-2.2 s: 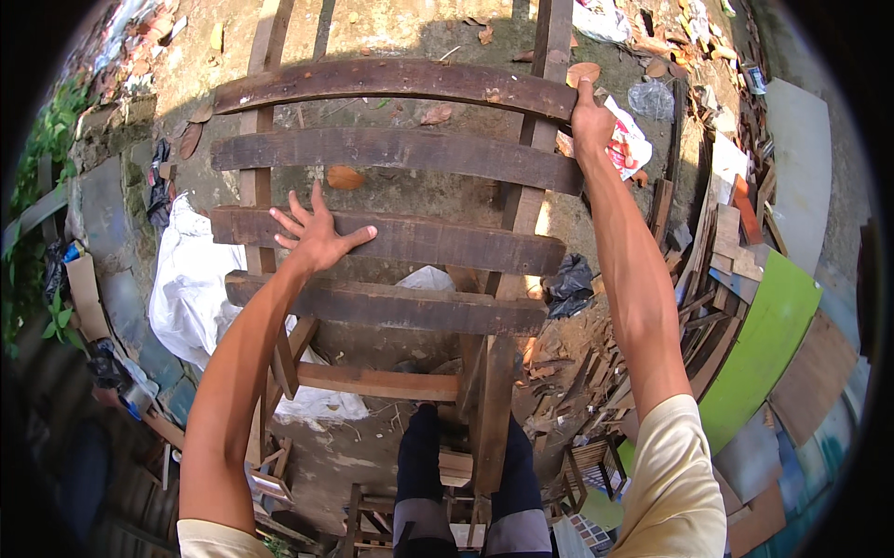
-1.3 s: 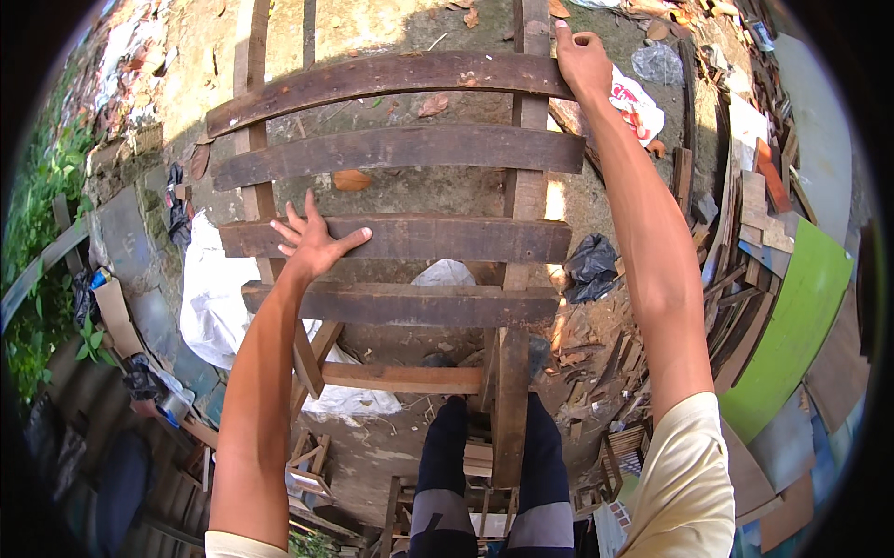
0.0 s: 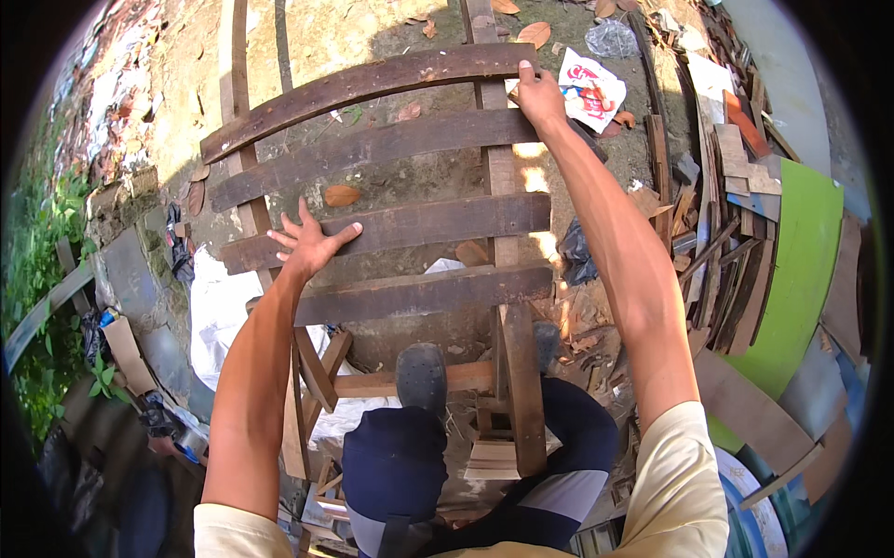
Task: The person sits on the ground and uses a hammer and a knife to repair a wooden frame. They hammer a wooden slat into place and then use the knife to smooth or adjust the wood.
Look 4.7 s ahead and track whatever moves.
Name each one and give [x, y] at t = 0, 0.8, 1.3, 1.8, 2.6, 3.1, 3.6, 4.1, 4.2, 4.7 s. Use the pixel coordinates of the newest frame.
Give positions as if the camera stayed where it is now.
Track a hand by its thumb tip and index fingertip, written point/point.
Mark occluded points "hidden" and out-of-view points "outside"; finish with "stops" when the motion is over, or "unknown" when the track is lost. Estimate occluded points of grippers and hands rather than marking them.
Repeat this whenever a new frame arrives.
curved dark brown wooden slat: [366, 82] [366, 78] [376, 67] [372, 73] [376, 74] [372, 70] [391, 73] [388, 69] [392, 64] [421, 97]
left hand: [364, 230]/[299, 202] [417, 119]/[373, 80] [500, 39]/[452, 26] [491, 38]/[449, 30] [482, 39]/[448, 35] [476, 39]/[451, 21] [481, 43]/[460, 34] [465, 35]/[447, 21] [462, 31]/[445, 13] [562, 154]/[574, 115]
right hand: [521, 62]/[536, 70] [507, 101]/[555, 84] [503, 105]/[549, 89] outside outside outside [526, 2]/outside [508, 115]/[529, 88] [515, 160]/[536, 136] [605, 324]/[613, 321]

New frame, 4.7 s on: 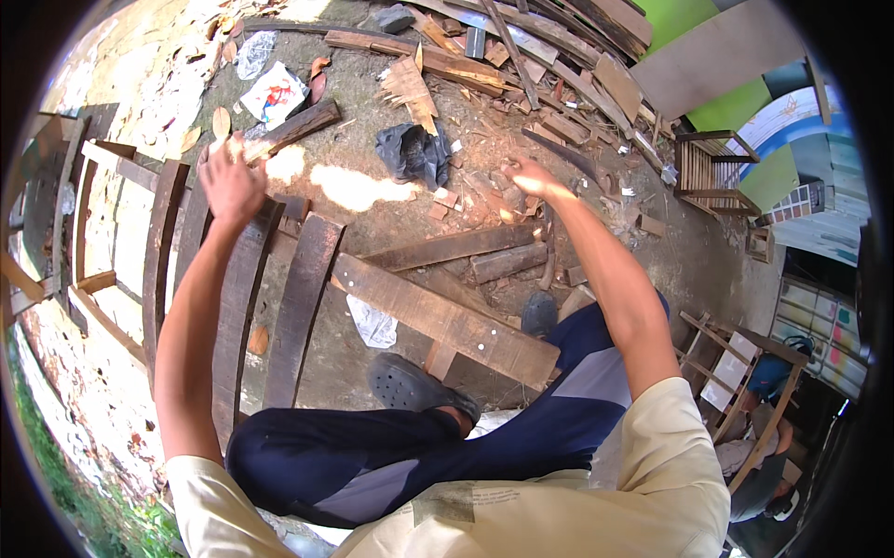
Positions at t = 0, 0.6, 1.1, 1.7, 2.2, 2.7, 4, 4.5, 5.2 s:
claw hammer with wooden handle: hidden [564, 200] [551, 199] [255, 154] [117, 153] [175, 173] [89, 134] [111, 129] [165, 164]
curved dark brown wooden slat: [158, 265] [158, 265] [158, 265] [144, 304] stops
left hand: [261, 161]/[236, 140] [451, 232]/[438, 203] [436, 181]/[422, 167] [174, 226]/[148, 238] [176, 236]/[148, 241] [179, 236]/[150, 241] stops
right hand: [498, 168]/[511, 156] [561, 214]/[574, 199] [551, 199]/[558, 193] [240, 174]/[266, 163] [104, 179]/[125, 165] [163, 187]/[179, 164] [71, 172]/[100, 155] [101, 170]/[129, 156] [152, 182]/[186, 166]

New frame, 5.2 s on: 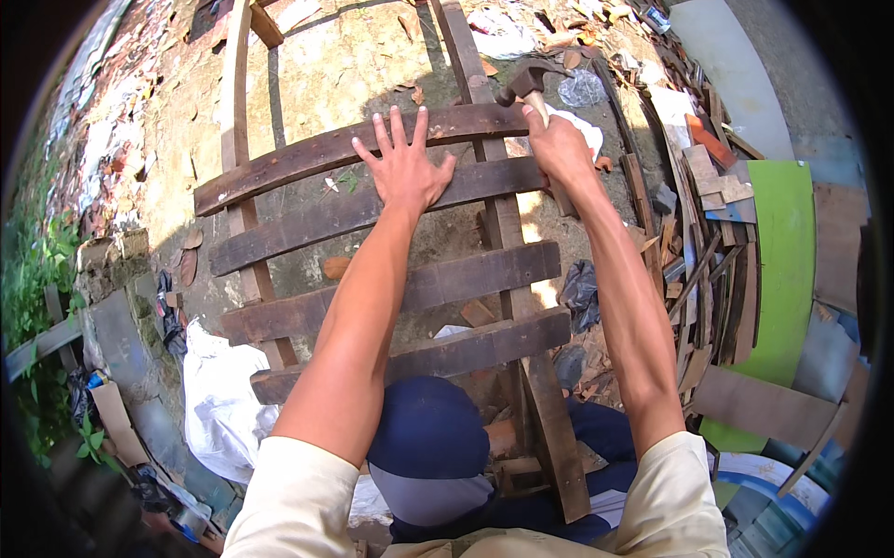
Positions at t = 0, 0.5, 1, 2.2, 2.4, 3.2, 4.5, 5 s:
claw hammer with wooden handle: [538, 112] [529, 105] [512, 124] [333, 112] [202, 121] [227, 150] [533, 104] [569, 161]
curved dark brown wooden slat: [356, 142] [353, 141] [351, 137] [366, 126] [364, 131] [370, 132] [361, 133] [363, 138]
left hand: [448, 154]/[422, 107] [446, 154]/[421, 108] [449, 152]/[421, 105] [220, 186]/[213, 179] [219, 185]/[214, 183] [220, 188]/[216, 184] [327, 163]/[300, 150] [460, 182]/[418, 171]
right hand: [527, 110]/[543, 139] [520, 110]/[541, 130] [503, 128]/[525, 141] [316, 123]/[348, 136] [189, 140]/[225, 148] [218, 175]/[252, 170] [512, 114]/[539, 139] [584, 166]/[589, 162]

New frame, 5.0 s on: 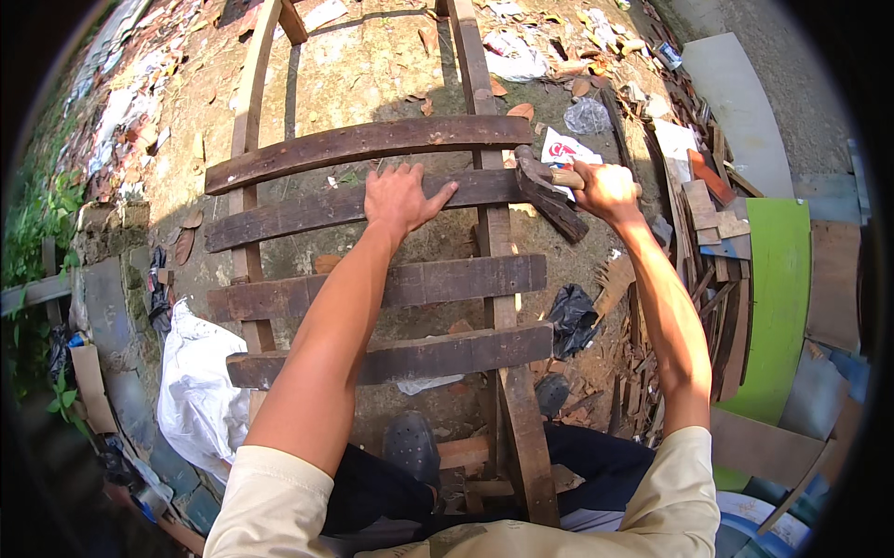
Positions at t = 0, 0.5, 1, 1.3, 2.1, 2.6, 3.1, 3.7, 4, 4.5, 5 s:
claw hammer with wooden handle: [562, 179] [569, 184] [542, 165] [541, 171] [514, 158] [519, 187] [508, 156] [505, 153] [562, 166] [556, 163] [569, 191]
left hand: [453, 190]/[415, 177] [446, 193]/[408, 175] [449, 193]/[411, 180] [450, 193]/[412, 180] [442, 188]/[416, 183] [436, 188]/[416, 183] [435, 188]/[419, 185] [435, 191]/[419, 186] [434, 189]/[417, 182] [428, 198]/[412, 179] [458, 135]/[432, 119]
right hand: [576, 184]/[582, 180] [574, 173]/[579, 162] [563, 170]/[567, 164] [561, 173]/[563, 165] [542, 157]/[544, 149] [533, 162]/[535, 155] [534, 150]/[535, 143] [535, 147]/[535, 143] [579, 169]/[585, 165] [576, 164]/[581, 154] [579, 199]/[585, 206]

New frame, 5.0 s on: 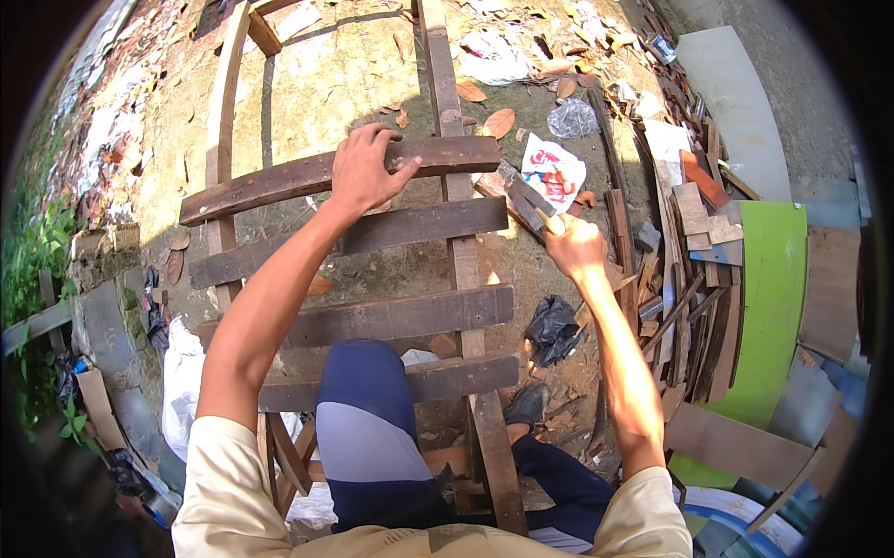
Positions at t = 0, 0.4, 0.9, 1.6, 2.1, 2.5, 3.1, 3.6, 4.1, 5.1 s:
claw hammer with wooden handle: [542, 213] [530, 260] [532, 216] [500, 222] [497, 211] [503, 207] [562, 177] [526, 132] [530, 138] [525, 140]
left hand: [422, 162]/[397, 144] [441, 135]/[391, 163] [436, 136]/[386, 164] [424, 137]/[375, 167] [422, 137]/[376, 165] [424, 122]/[379, 150] [387, 167]/[356, 124] [271, 177]/[270, 187] [275, 177]/[278, 181] [274, 174]/[264, 184]
right hand: [553, 223]/[560, 228] [509, 262]/[518, 292] [524, 235]/[527, 238] [508, 214]/[494, 223] [510, 217]/[498, 225] [515, 207]/[501, 215] [543, 194]/[546, 202] [492, 128]/[491, 136] [503, 132]/[503, 137] [496, 134]/[495, 137]

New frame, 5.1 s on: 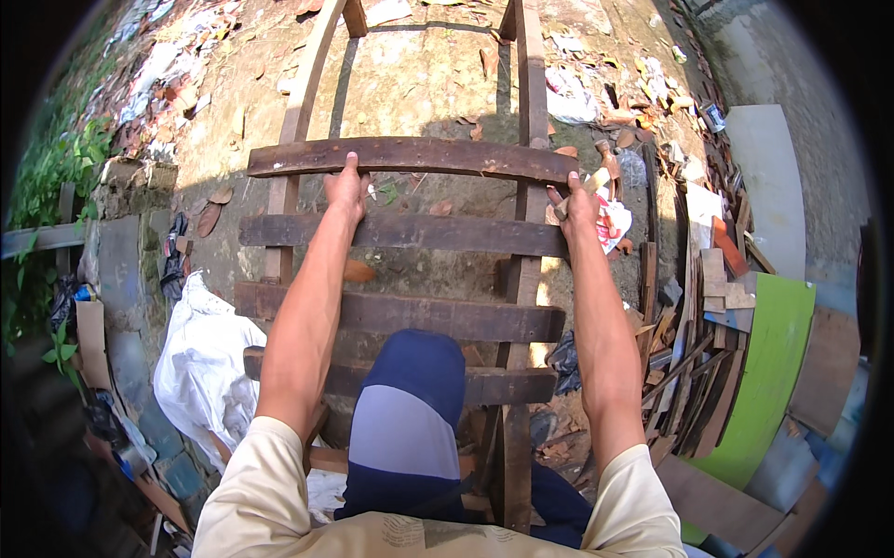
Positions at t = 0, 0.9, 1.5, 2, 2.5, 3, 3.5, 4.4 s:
claw hammer with wooden handle: [594, 183] [632, 141] [610, 181] [598, 186] [583, 197] [576, 184] [585, 170] [580, 197]
left hand: [354, 152]/[337, 159] [459, 144]/[430, 137] [466, 146]/[439, 140] [460, 147]/[434, 141] [463, 147]/[436, 145] [468, 148]/[441, 148] [453, 143]/[427, 145] [454, 144]/[429, 142]
right hand: [570, 171]/[567, 174] [609, 177]/[619, 172] [598, 192]/[611, 194] [590, 182]/[596, 193] [581, 192]/[595, 201] [573, 206]/[585, 223] [570, 194]/[584, 209] [567, 221]/[580, 234]

